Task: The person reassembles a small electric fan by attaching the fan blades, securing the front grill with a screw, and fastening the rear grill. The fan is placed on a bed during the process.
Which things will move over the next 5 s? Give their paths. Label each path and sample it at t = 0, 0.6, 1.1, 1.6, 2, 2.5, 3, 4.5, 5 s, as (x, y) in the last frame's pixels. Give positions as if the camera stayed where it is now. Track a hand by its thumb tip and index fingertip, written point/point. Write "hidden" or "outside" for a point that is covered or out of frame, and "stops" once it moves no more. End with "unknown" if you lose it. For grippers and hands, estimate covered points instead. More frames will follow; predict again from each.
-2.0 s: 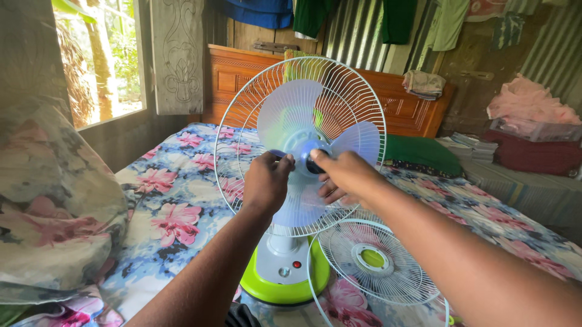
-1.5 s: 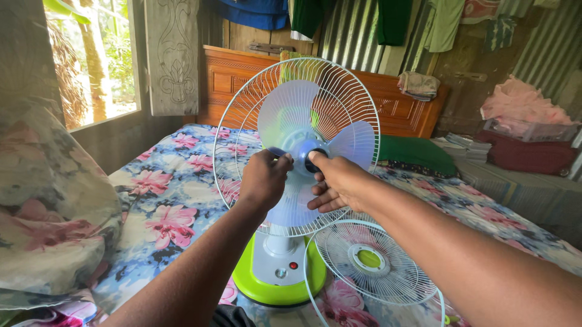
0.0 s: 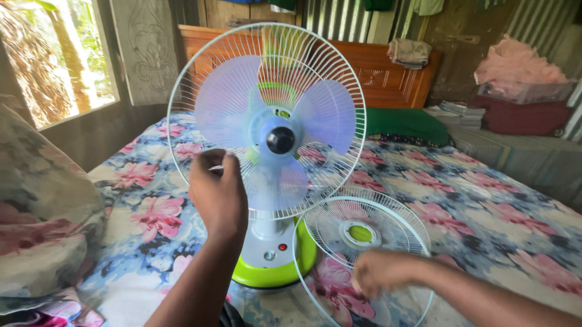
light blue plastic rim ring: (363, 266) (382, 230) (351, 189) (265, 115) stops
left hand: (230, 156)/(225, 158) (377, 259)/(373, 237) (293, 93)/(287, 87) (210, 35)/(209, 22) (200, 49)/(198, 35) (173, 144)/(169, 151) (200, 184)/(204, 188) (181, 85)/(174, 67) (179, 82)/(176, 74)
right hand: (358, 285)/(360, 288) (392, 254)/(391, 247) (426, 107)/(415, 93) (336, 49)/(332, 40) (339, 65)/(335, 52) (357, 114)/(354, 106) (347, 160)/(343, 155) (351, 87)/(351, 70) (355, 88)/(358, 79)

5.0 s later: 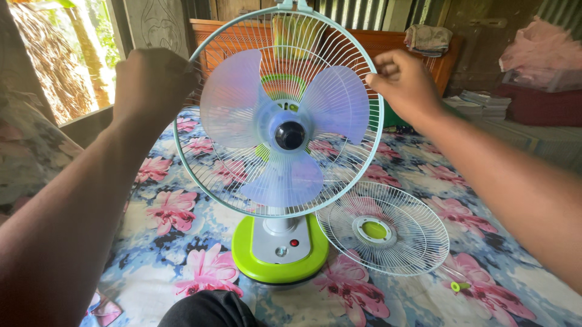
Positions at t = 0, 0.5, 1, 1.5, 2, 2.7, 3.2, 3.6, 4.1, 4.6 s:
white front grill with green badge: (376, 229) (378, 225) (470, 204) (419, 194) (314, 123) (286, 119) (287, 118) (292, 118) (292, 119) (293, 124)
left hand: (190, 76)/(187, 67) (173, 197)/(162, 199) (259, 210)/(258, 208) (321, 166)/(289, 143) (204, 107)/(190, 108) (180, 100)/(178, 94) (187, 102)/(176, 100) (195, 102)/(191, 103) (196, 107)/(192, 107) (203, 116)/(187, 111)
right hand: (376, 79)/(379, 70) (387, 273)/(389, 263) (576, 170)/(554, 175) (530, 98)/(499, 108) (429, 102)/(414, 97) (384, 94)/(388, 81) (381, 99)/(377, 96) stops

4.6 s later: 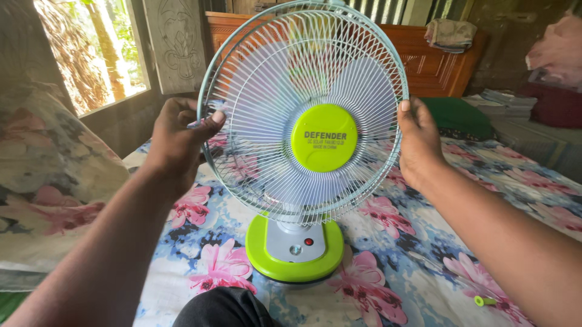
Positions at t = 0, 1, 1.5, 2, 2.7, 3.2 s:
left hand: (222, 114)/(206, 109) (244, 99)/(203, 89) (248, 107)/(203, 100) (242, 104)/(197, 106) (231, 100)/(199, 105) (258, 167)/(241, 143)
right hand: (406, 104)/(398, 100) (408, 95)/(398, 99) (406, 95)/(398, 95) (404, 95)/(398, 94) (398, 101)/(391, 92) (398, 115)/(395, 117)

